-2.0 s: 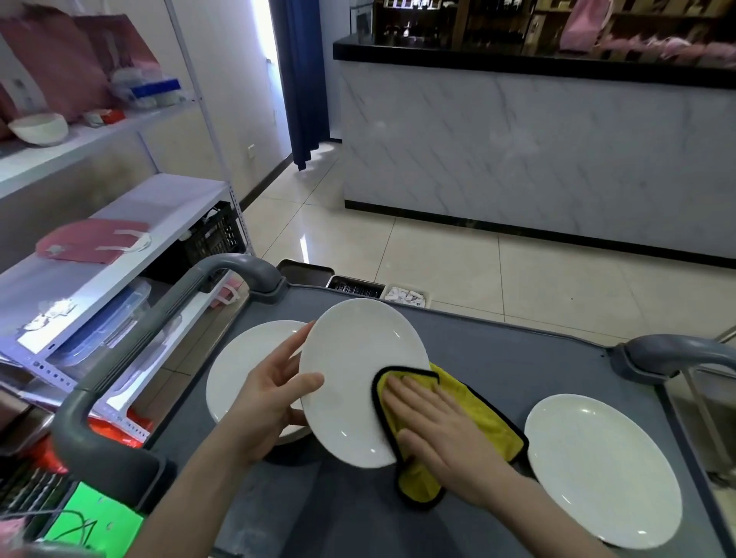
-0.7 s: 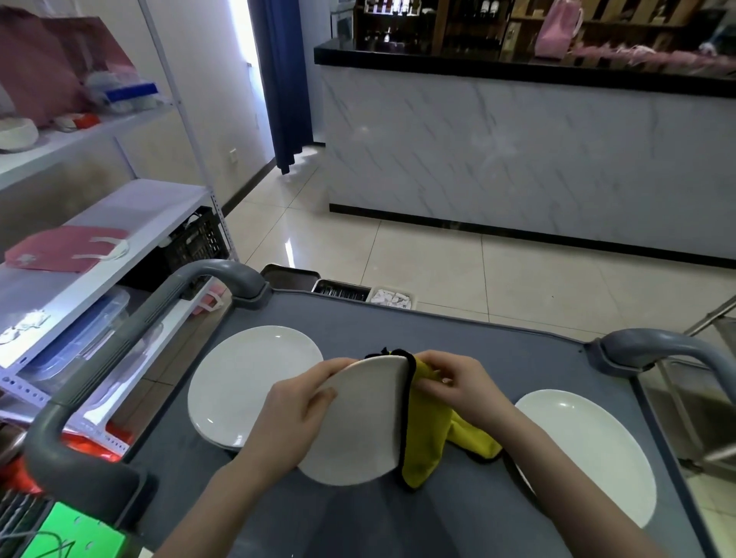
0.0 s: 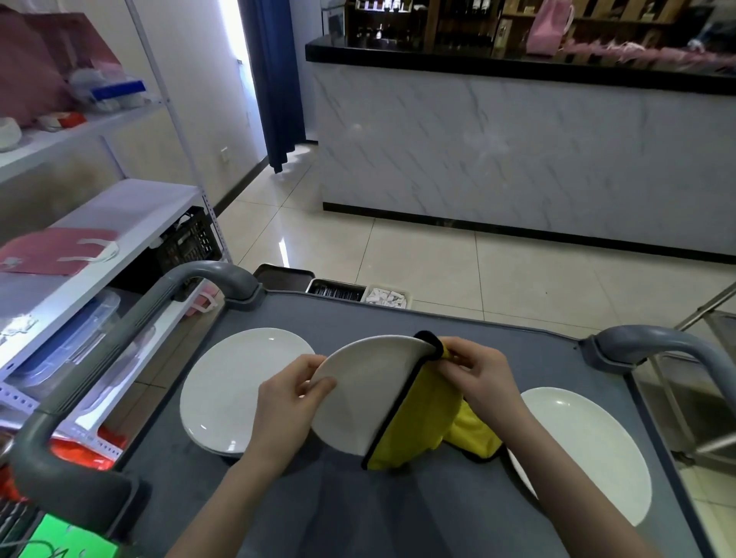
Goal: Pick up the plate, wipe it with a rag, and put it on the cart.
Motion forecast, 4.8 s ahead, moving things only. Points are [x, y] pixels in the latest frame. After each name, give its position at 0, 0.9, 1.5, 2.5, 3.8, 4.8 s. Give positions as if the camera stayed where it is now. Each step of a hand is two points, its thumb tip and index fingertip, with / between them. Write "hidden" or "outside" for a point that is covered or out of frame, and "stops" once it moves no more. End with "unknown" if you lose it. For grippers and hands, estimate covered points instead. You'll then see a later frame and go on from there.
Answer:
yellow and dark gray rag: [428, 410] [410, 421] [410, 420] [418, 419] [421, 422] [422, 414]
left hand: [330, 381]/[336, 372] [377, 370]/[380, 366] [382, 368]/[386, 366] [362, 366]/[367, 365] [381, 367]/[386, 363] [351, 365]/[354, 362]
right hand: [435, 362]/[424, 346] [413, 375]/[388, 361] [422, 377]/[397, 359] [435, 377]/[412, 355] [433, 380]/[414, 363] [441, 373]/[424, 354]

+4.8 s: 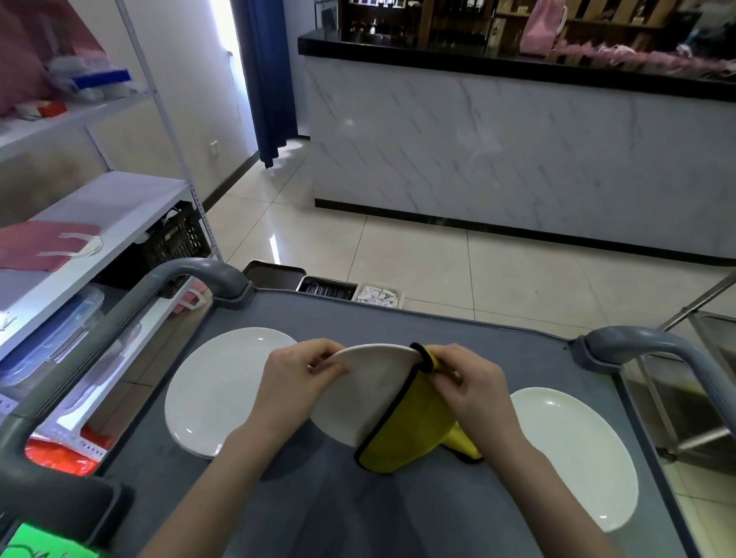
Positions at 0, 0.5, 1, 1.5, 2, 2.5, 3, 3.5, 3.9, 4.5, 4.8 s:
white round plate: [378, 396] [380, 394] [378, 393] [381, 398] [379, 405] [381, 407] [389, 396] [385, 395] [390, 410] [368, 391] [349, 389]
yellow and dark gray rag: [414, 416] [416, 416] [414, 415] [411, 420] [409, 427] [412, 428] [422, 421] [424, 430] [429, 417] [411, 408] [420, 408]
left hand: [342, 367]/[345, 364] [337, 366]/[343, 365] [345, 363]/[348, 362] [355, 365]/[360, 360] [384, 364]/[382, 361] [388, 370]/[390, 366] [363, 348]/[371, 346] [349, 347]/[355, 368] [349, 398]/[352, 379] [344, 400]/[341, 337] [317, 396]/[308, 339]
right hand: [433, 375]/[416, 356] [441, 376]/[424, 356] [440, 375]/[421, 356] [432, 375]/[415, 357] [427, 379]/[407, 362] [427, 381]/[407, 363] [441, 377]/[426, 353] [464, 393]/[439, 374] [428, 438]/[403, 428] [365, 397]/[349, 353] [381, 386]/[364, 352]

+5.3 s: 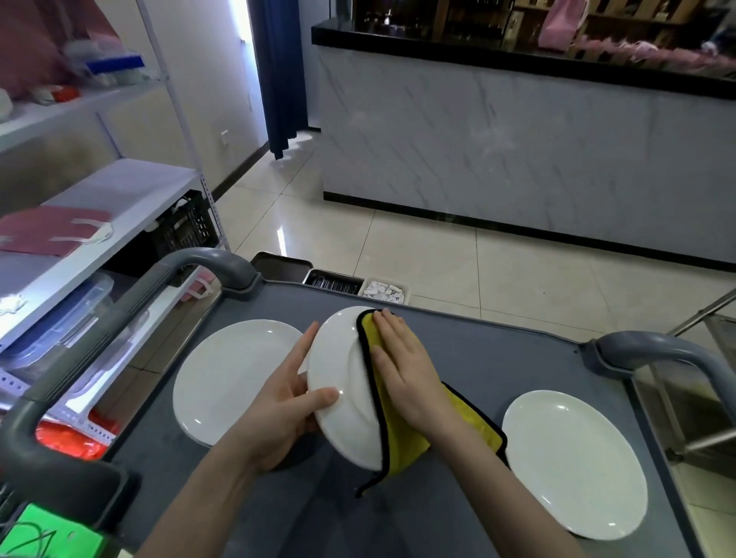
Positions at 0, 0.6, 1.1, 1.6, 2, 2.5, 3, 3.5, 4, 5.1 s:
white round plate: [362, 388] [355, 384] [342, 372] [333, 373] [333, 363] [395, 353] [468, 378] [549, 437] [578, 462] [574, 458]
yellow and dark gray rag: [414, 408] [406, 400] [399, 387] [422, 421] [409, 423] stops
left hand: [344, 395]/[328, 326] [327, 397]/[320, 334] [312, 377]/[309, 327] [291, 373]/[280, 321] [279, 352]/[278, 321] [332, 315]/[348, 334] [391, 356]/[406, 335] [475, 397]/[486, 382] [517, 423]/[521, 408] [473, 410]/[485, 403]
right hand: [372, 346]/[374, 310] [377, 341]/[375, 308] [323, 413]/[315, 363] [396, 438]/[389, 392] [403, 411]/[402, 359] [460, 349]/[448, 355] [539, 377]/[534, 370] [630, 445]/[619, 424] [658, 477]/[652, 484] [571, 435]/[568, 417]

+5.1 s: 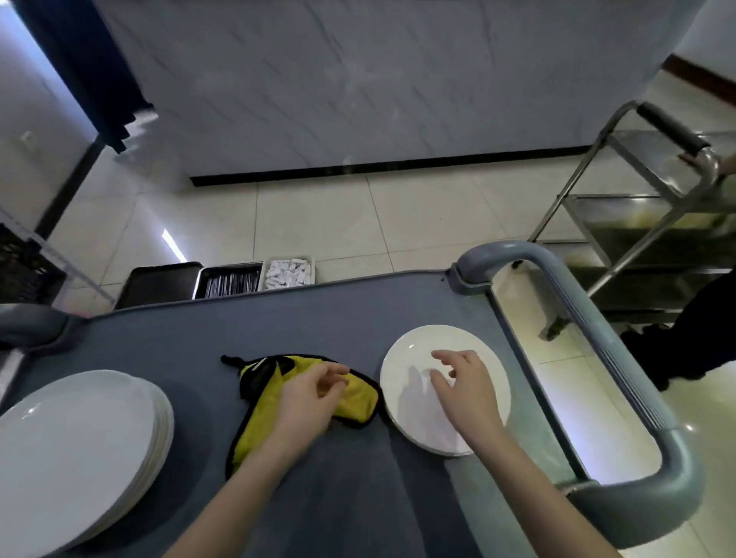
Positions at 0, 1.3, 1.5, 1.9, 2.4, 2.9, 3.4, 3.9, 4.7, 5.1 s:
yellow and dark gray rag: [282, 397] [282, 397] [282, 397] [282, 397] [282, 397] [282, 397] [282, 397] [292, 415] [248, 427] [265, 410]
white round plate: [67, 460] [109, 439] [117, 432] [166, 404] [246, 369] [271, 367] [234, 369] [220, 374] [243, 365] [228, 385]
left hand: [338, 384]/[348, 372] outside outside [45, 483]/[38, 441] [167, 412]/[165, 380] [213, 412]/[207, 374] [173, 414]/[160, 374] [148, 425]/[122, 380] [156, 409]/[116, 360] [138, 430]/[95, 382]
right hand: [435, 370]/[431, 353] [130, 443]/[132, 401] [143, 435]/[134, 397] [206, 406]/[181, 368] [292, 378]/[280, 343] [321, 372]/[311, 339] [342, 372]/[342, 355] [317, 369]/[327, 376] [185, 488]/[166, 444] [227, 403]/[221, 357]

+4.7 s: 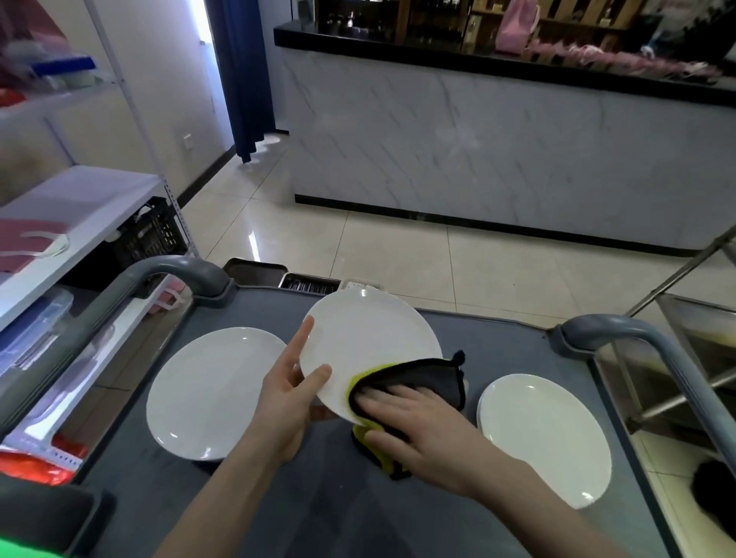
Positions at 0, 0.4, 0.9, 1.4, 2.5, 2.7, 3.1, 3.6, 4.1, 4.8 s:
yellow and dark gray rag: [408, 403] [409, 396] [404, 390] [366, 384] [382, 367] [395, 380] [361, 375] [383, 368] [370, 388] [410, 398]
white round plate: [370, 358] [355, 371] [360, 377] [343, 383] [345, 373] [361, 383] [331, 382] [359, 391] [329, 374] [359, 400]
left hand: [329, 367]/[314, 320] [316, 380]/[301, 332] [324, 376]/[312, 326] [317, 383]/[299, 329] [316, 370]/[302, 316] [330, 378]/[317, 320] [307, 372]/[294, 319] [323, 381]/[312, 325] [304, 374]/[291, 323] [315, 396]/[319, 340]
right hand: [365, 432]/[346, 395] [386, 380]/[380, 342] [361, 369]/[358, 327] [333, 425]/[309, 387] [386, 430]/[367, 390] [375, 372]/[368, 329] [339, 462]/[316, 415] [349, 371]/[341, 324] [366, 447]/[344, 409] [407, 367]/[406, 335]

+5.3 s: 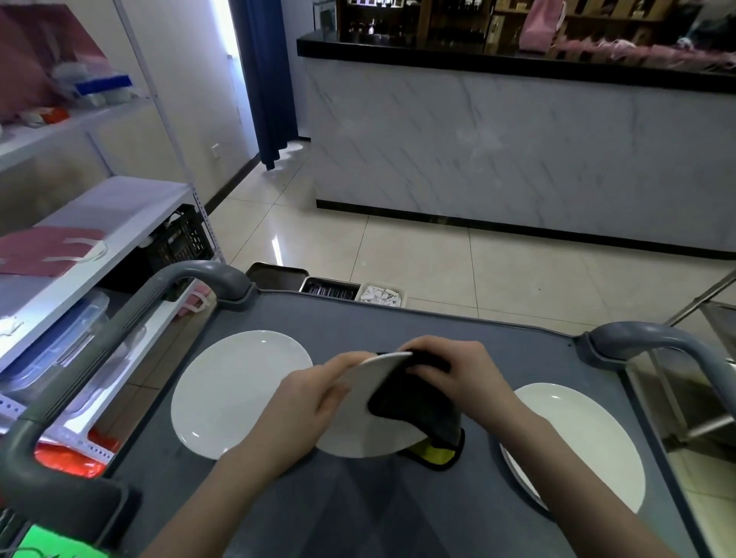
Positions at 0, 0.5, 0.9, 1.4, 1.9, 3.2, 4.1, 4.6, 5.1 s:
white round plate: [375, 405] [373, 407] [380, 397] [382, 396] [389, 382] [386, 388] [384, 393] stops
left hand: [344, 383]/[375, 357] [344, 379]/[366, 366] [349, 370]/[354, 367] [377, 363]/[382, 360] [344, 362]/[348, 359] [339, 361]/[342, 362] [373, 360]/[372, 364] [352, 361]/[350, 363] [341, 376]/[346, 371]
right hand: [413, 367]/[398, 355] [425, 387]/[409, 372] [431, 375]/[415, 361] [417, 372]/[401, 362] [440, 367]/[429, 356] [441, 371]/[427, 353] [413, 371]/[395, 358] [433, 371]/[418, 356] [440, 377]/[425, 360]

